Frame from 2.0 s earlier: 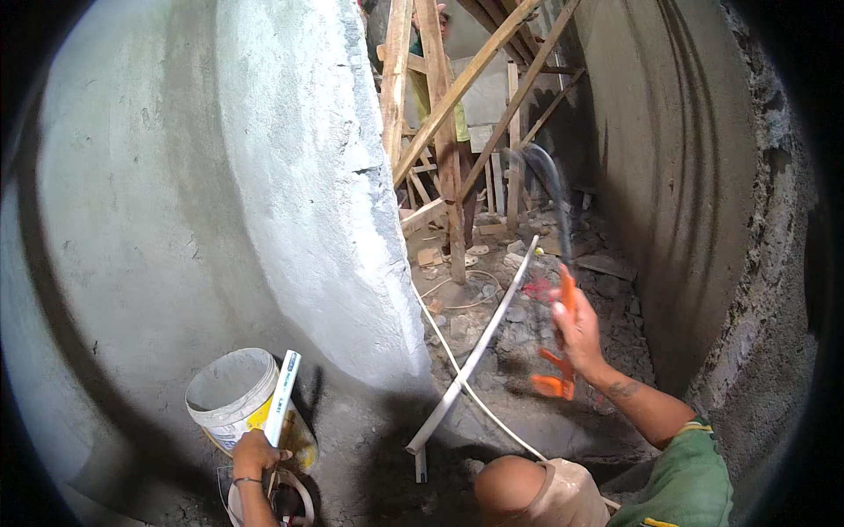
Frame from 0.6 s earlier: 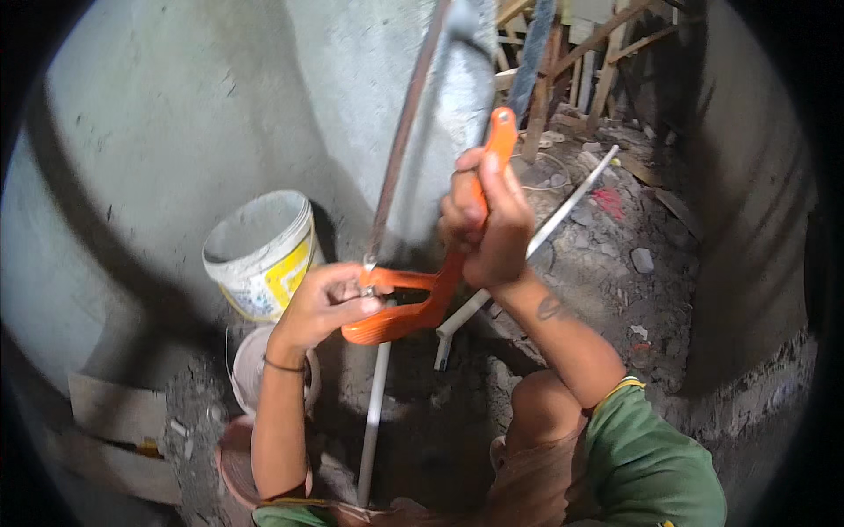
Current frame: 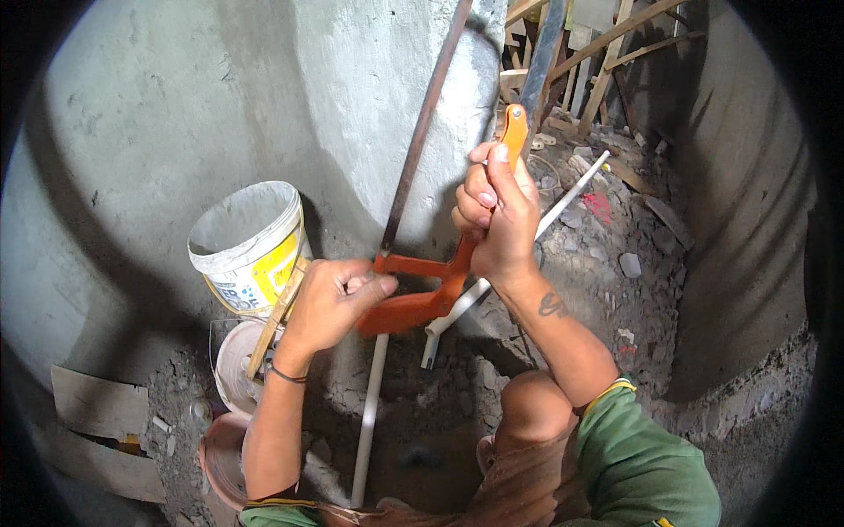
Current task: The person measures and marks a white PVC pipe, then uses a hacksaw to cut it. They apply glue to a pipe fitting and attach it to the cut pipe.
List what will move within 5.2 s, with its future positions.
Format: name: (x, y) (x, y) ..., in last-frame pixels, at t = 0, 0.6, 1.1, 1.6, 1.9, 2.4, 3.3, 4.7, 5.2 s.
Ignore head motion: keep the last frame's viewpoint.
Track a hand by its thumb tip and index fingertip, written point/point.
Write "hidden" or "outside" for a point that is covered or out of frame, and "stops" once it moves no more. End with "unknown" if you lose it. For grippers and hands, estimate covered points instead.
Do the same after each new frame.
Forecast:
orange-handled hacksaw: (509, 142) (518, 126) (515, 130) (525, 123) (552, 117) (502, 133) (485, 142) (263, 349) (259, 362)
left hand: (389, 286)/(370, 292) (378, 289)/(375, 288) (411, 374)/(434, 355) (456, 373)/(450, 369) (460, 336)/(449, 336) (428, 301)/(414, 298) (418, 312)/(407, 317) (322, 378)/(326, 385) (322, 404)/(301, 401)
right hand: (503, 146)/(477, 155) (513, 140)/(483, 150) (504, 145)/(480, 153) (508, 142)/(480, 156) (533, 135)/(505, 152) (487, 153)/(468, 167) (467, 147)/(454, 172) (298, 340)/(282, 318) (321, 358)/(322, 347)

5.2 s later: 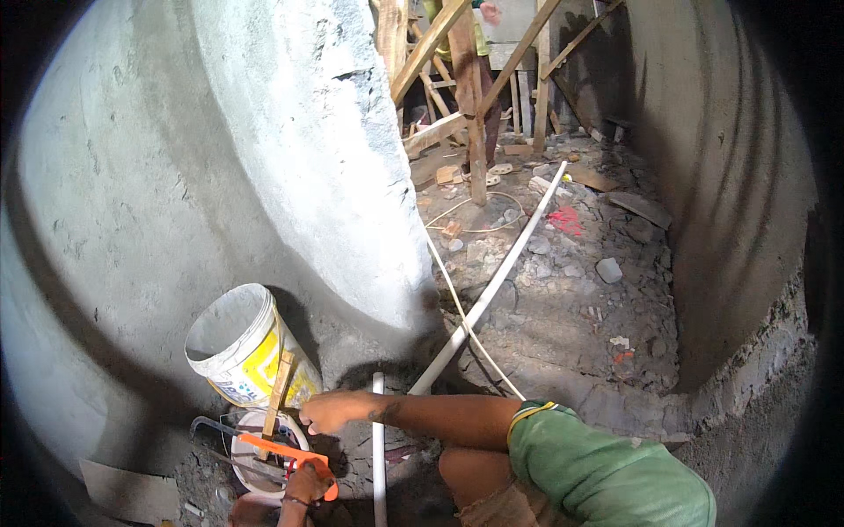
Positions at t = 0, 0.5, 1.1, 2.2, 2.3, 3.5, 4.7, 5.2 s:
white PVC pipe: (378, 468) (376, 493) (376, 485) stops
grey PVC elbow fitting: (430, 504) (430, 504) (430, 504) (430, 504) (430, 504) (430, 504) (350, 431) (363, 433)
left hand: (332, 475)/(314, 474) (393, 514)/(390, 514) (350, 495)/(349, 500) (284, 428)/(282, 422) (287, 430)/(284, 424) (431, 482)/(428, 469) (348, 437)/(348, 416) (365, 433)/(358, 420)
right hand: (314, 434)/(315, 425) (314, 329)/(321, 333) (370, 437)/(371, 428) (443, 507)/(441, 495) (444, 506)/(443, 495) (391, 407)/(391, 392) (364, 445)/(376, 452) (374, 445)/(384, 448)

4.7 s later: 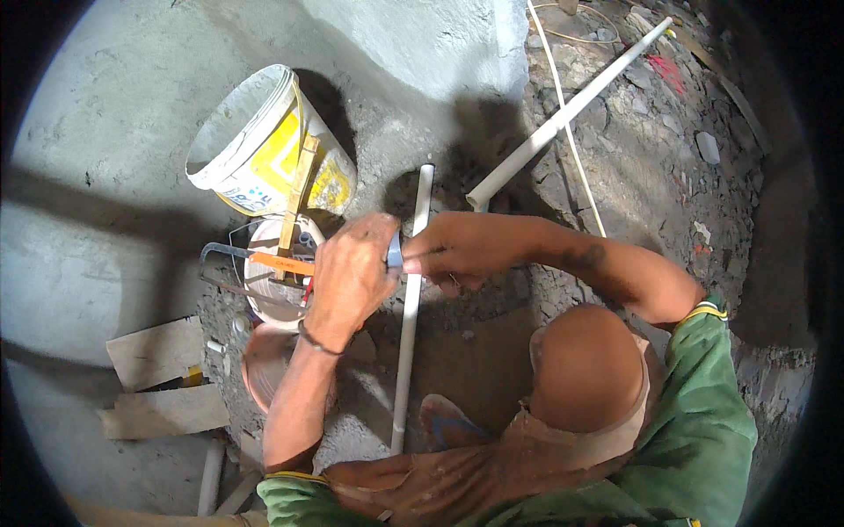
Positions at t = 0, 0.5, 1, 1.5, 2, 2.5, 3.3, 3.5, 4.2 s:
grey PVC elbow fitting: (393, 250) (410, 253) (396, 242) (354, 215) (403, 258) (356, 204) (363, 201) (357, 205) (347, 204)
reddish-brown sandpaper piece: hidden hidden (410, 242) (413, 267) (414, 254) (407, 144) (472, 147) (447, 151) (393, 193)
left hand: (389, 257)/(392, 227) (412, 252)/(405, 233) (421, 268)/(430, 210) (403, 230)/(395, 200) (414, 273)/(422, 238) (376, 200)/(356, 167) (349, 165)/(323, 139) (316, 163)/(351, 144) (324, 149)/(342, 150)
right hand: (411, 275)/(426, 285) (425, 277)/(437, 279) (416, 268)/(427, 257) (400, 236)/(432, 267) (424, 285)/(431, 272) (441, 159)/(457, 178) (475, 149)/(480, 142) (454, 169)/(457, 145) (395, 226)/(377, 207)

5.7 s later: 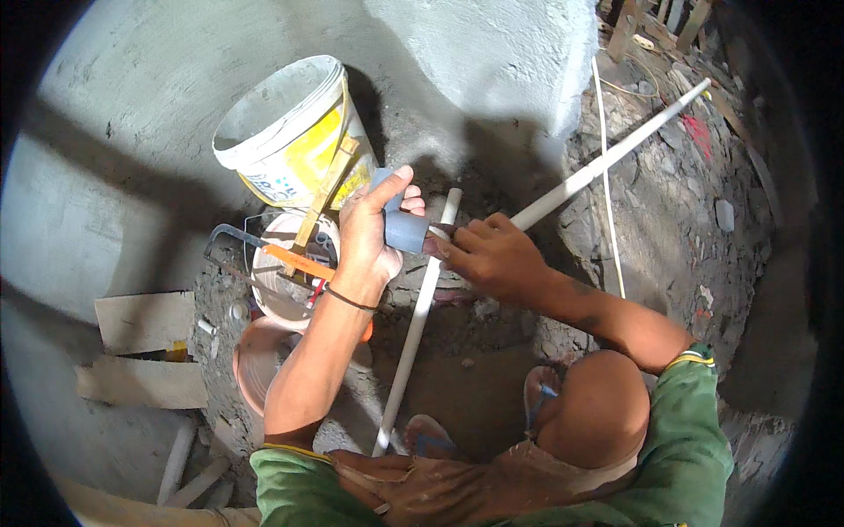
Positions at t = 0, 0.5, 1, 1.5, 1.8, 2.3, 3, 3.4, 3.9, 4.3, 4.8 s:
grey PVC elbow fitting: (398, 221) (378, 214) (429, 206) (461, 267) (453, 255) (459, 269) (443, 324) (436, 346) stops
reddish-brown sandpaper piece: (438, 241) (427, 266) (477, 225) (468, 267) (459, 267) (471, 290) (323, 214) (315, 249) stops
metal glue can: (240, 315) (240, 315) (240, 315) (240, 315) (240, 315) (240, 315) (240, 315) (240, 315) (222, 297) (208, 282) (190, 262)
white glue cap with applicator: hidden hidden hidden hidden hidden hidden (233, 315) (233, 315) (210, 302) (192, 290) (169, 275)
left hand: (405, 172)/(402, 177) (414, 165)/(395, 130) (450, 199)/(437, 173) (476, 289)/(473, 265) (444, 251)/(450, 232) (447, 260)/(452, 246) (483, 371)/(488, 360) (431, 349)/(432, 349) (213, 296)/(195, 300) (240, 312)/(218, 306) (193, 253)/(162, 257)
right hand: (452, 267)/(433, 241) (432, 297)/(419, 284) (488, 242)/(484, 227) (504, 284)/(488, 272) (456, 284)/(452, 286) (464, 280)/(456, 301) (318, 235)/(306, 208) (371, 237)/(363, 222) (436, 251)/(428, 242) (482, 319)/(470, 315) (443, 366)/(433, 348)

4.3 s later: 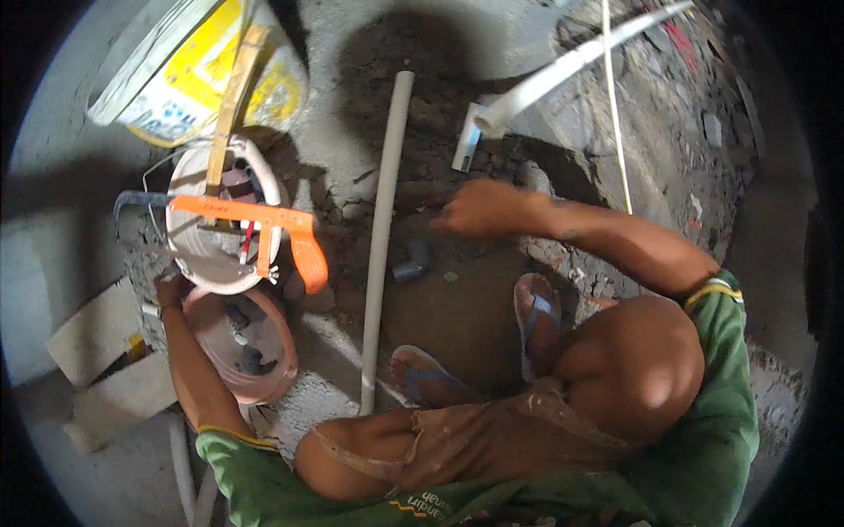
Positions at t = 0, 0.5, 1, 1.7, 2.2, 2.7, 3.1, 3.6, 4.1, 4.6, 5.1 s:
grey PVC elbow fitting: (414, 263) (414, 263) (414, 263) hidden hidden (474, 245) (482, 243) (472, 201) (391, 231) (389, 241) (383, 235)
metal glue can: (123, 273) (100, 255) (452, 239) (440, 249) (443, 252) (439, 252) (453, 249) (446, 256) stops
white glue cap with applicator: (110, 290) (81, 286) (448, 243) hidden hidden hidden hidden (460, 259) (451, 252) (452, 253) (470, 225)
left hand: (182, 272)/(159, 273) (96, 246)/(71, 266) (465, 273)/(466, 213) (462, 274)/(422, 216) (462, 274)/(419, 218) (437, 272)/(458, 248) (466, 259)/(450, 241) (471, 229)/(461, 221) (391, 234)/(395, 228) (375, 235)/(386, 237) (371, 229)/(381, 230)
right hand: (463, 227)/(446, 223) (419, 283)/(404, 263) (495, 258)/(488, 234) (449, 267)/(456, 248) (452, 270)/(446, 255) (494, 265)/(487, 238) (501, 262)/(494, 236) (470, 235)/(484, 198) (458, 279)/(455, 243) (474, 264)/(448, 246) (478, 239)/(466, 212)

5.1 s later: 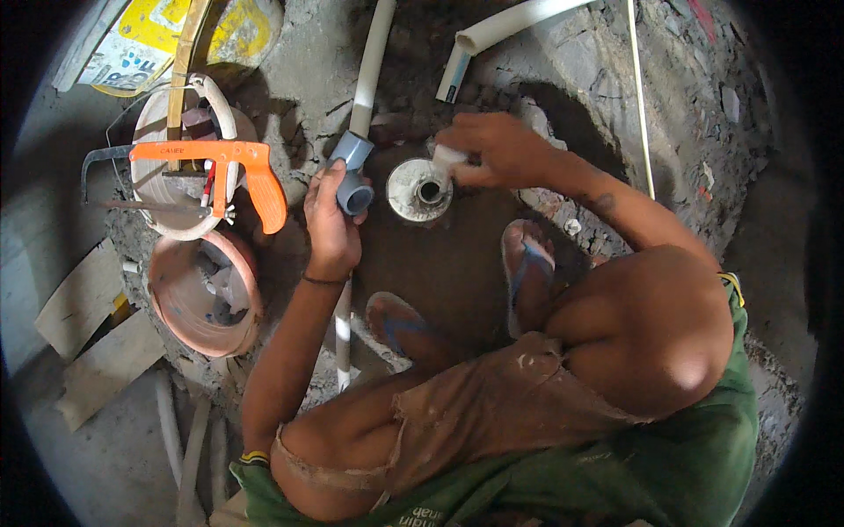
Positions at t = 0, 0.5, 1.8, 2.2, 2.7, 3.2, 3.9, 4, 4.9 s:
grey PVC elbow fitting: (351, 173) (375, 169) (376, 169) (362, 164) (351, 160) (353, 150) (306, 110) stops
white glue cap with applicator: (447, 158) (468, 116) (448, 104) (429, 126) (422, 121) (447, 110) (436, 193) stops
left hand: (334, 165)/(346, 166) (367, 172)/(363, 153) (371, 176)/(363, 146) (364, 177)/(350, 146) (348, 177)/(334, 145) (364, 159)/(339, 141) (305, 115)/(290, 115) (305, 114)/(291, 114) (372, 111)/(354, 95)
right hand: (457, 175)/(444, 144) (479, 111)/(475, 113) (448, 128)/(454, 82) (428, 146)/(439, 120) (423, 157)/(427, 115) (450, 129)/(456, 97) (454, 209)/(436, 177) (451, 212)/(429, 184) (444, 209)/(433, 185)

